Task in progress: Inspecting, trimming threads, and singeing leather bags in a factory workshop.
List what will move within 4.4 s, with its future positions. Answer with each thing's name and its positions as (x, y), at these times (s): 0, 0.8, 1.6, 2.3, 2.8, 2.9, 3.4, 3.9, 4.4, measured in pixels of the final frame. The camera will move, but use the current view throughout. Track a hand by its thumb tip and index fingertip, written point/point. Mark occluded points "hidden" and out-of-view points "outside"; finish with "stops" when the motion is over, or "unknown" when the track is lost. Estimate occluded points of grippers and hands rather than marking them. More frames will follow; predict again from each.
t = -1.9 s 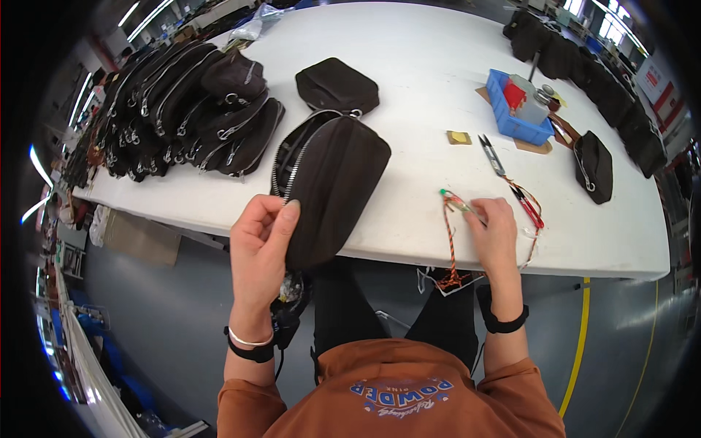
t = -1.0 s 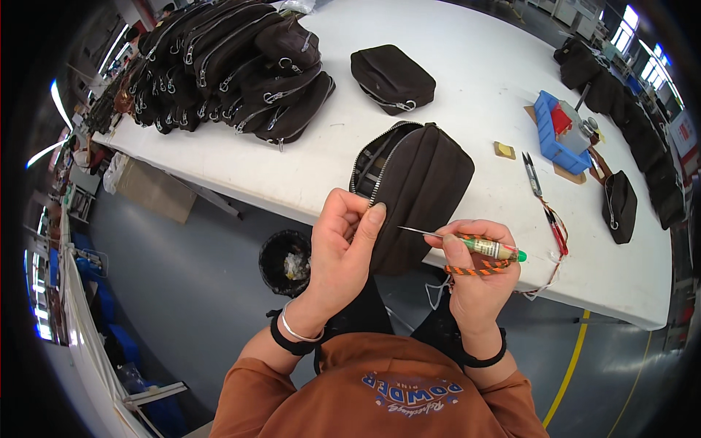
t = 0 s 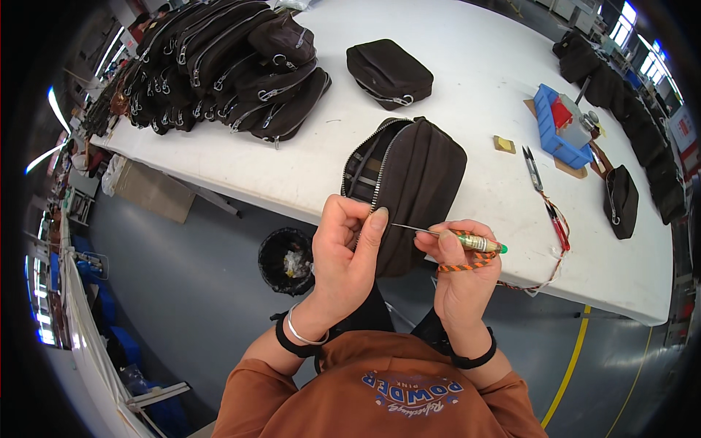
dark brown zippered bag with gold label: (407, 188) (408, 193) (400, 197) (417, 207) (418, 211) (417, 212) (419, 210) stops
green-handled awl with braided cord: (464, 240) (459, 221) (503, 193) (492, 193) (486, 204) (488, 206) (459, 240) (435, 240) (448, 235)
left hand: (380, 217)/(372, 219) (378, 213)/(369, 212) (368, 211)/(368, 195) (388, 212)/(400, 192) (406, 247)/(409, 200) (409, 249)/(409, 200) (426, 252)/(421, 196) (431, 256)/(427, 200) (429, 250)/(424, 195)
right hand: (444, 238)/(450, 224) (466, 215)/(452, 209) (502, 196)/(500, 187) (494, 203)/(496, 180) (492, 206)/(482, 193) (494, 209)/(488, 200) (473, 252)/(465, 230) (464, 259)/(445, 236) (473, 247)/(455, 226)

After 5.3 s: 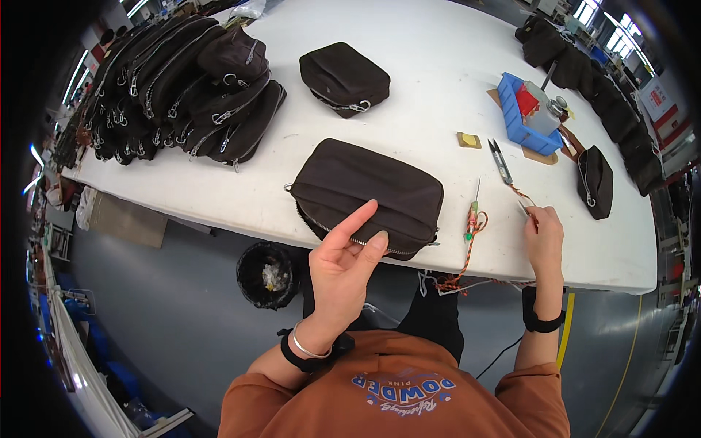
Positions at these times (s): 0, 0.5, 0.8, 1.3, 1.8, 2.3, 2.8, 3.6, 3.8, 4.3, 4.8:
dark brown zippered bag with gold label: (367, 195) (382, 200) (385, 202) (388, 204) (391, 208) (391, 206) (394, 207) (398, 211) stops
red-handled thread snips: (532, 218) (449, 257) (452, 261) (460, 262) (461, 260) (461, 258) (463, 260) (457, 264) (458, 261) (445, 269) (484, 255)
left hand: (382, 240)/(370, 204) (410, 245)/(396, 202) (416, 249)/(403, 204) (421, 252)/(404, 201) (423, 251)/(405, 203) (427, 249)/(408, 200) (427, 251)/(408, 201) (428, 256)/(411, 205) (428, 255)/(412, 207) (430, 262)/(413, 212) (426, 255)/(415, 210)
right hand: (533, 219)/(531, 209) (452, 251)/(443, 228) (434, 261)/(437, 225) (437, 260)/(436, 230) (439, 259)/(432, 235) (443, 254)/(438, 234) (443, 258)/(452, 234) (445, 257)/(447, 240) (449, 257)/(451, 241) (428, 258)/(431, 237) (456, 242)/(460, 239)

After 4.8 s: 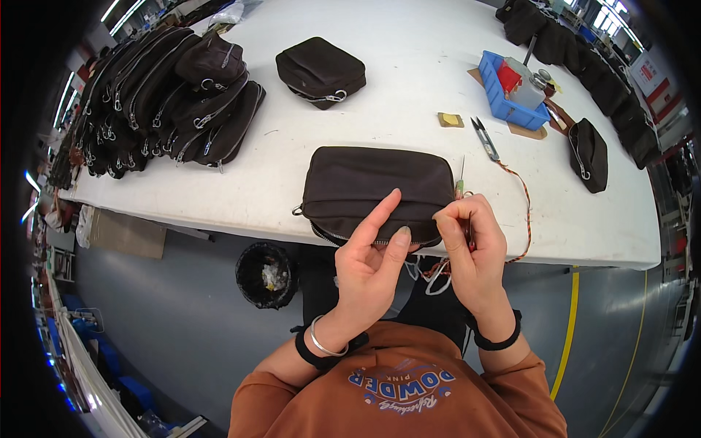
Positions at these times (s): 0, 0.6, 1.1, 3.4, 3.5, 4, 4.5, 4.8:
dark brown zippered bag with gold label: (378, 195) (381, 195) (380, 193) (364, 181) (307, 134) (335, 189) (341, 200) (347, 237)
red-handled thread snips: (469, 232) (443, 244) (429, 237) (505, 203) stops
left hand: (410, 237)/(395, 192) (408, 237)/(398, 197) (413, 244)/(401, 199) (366, 238)/(368, 224) (289, 185)/(295, 167) (278, 211)/(295, 194) (320, 228)/(322, 203) (336, 280)/(336, 236)
right hand: (440, 222)/(444, 218) (432, 243)/(435, 221) (427, 245)/(428, 226) (471, 226)/(471, 203) (472, 224)/(471, 201) (409, 228)/(412, 191) (415, 236)/(393, 200) (428, 265)/(406, 224)

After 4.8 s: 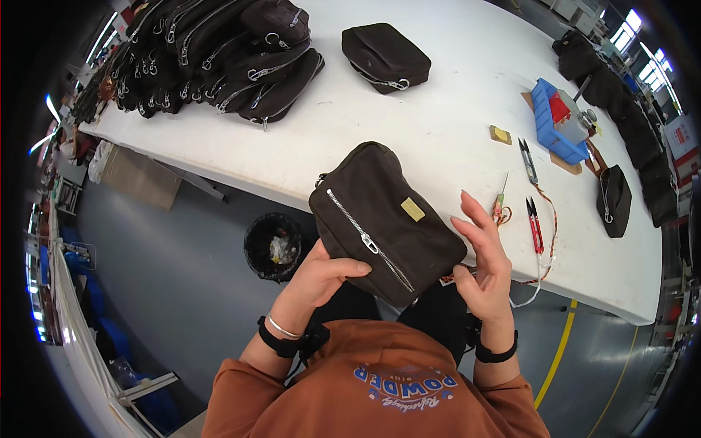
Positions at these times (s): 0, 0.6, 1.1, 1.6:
dark brown zippered bag with gold label: (386, 223) (401, 217) (419, 256) (418, 256)
left hand: (366, 264)/(373, 220) (389, 202)/(393, 184) (400, 225)/(411, 214) (398, 225)/(410, 217)
right hand: (459, 267)/(449, 222) (433, 222)/(447, 182) (443, 233)/(457, 192) (444, 233)/(463, 191)

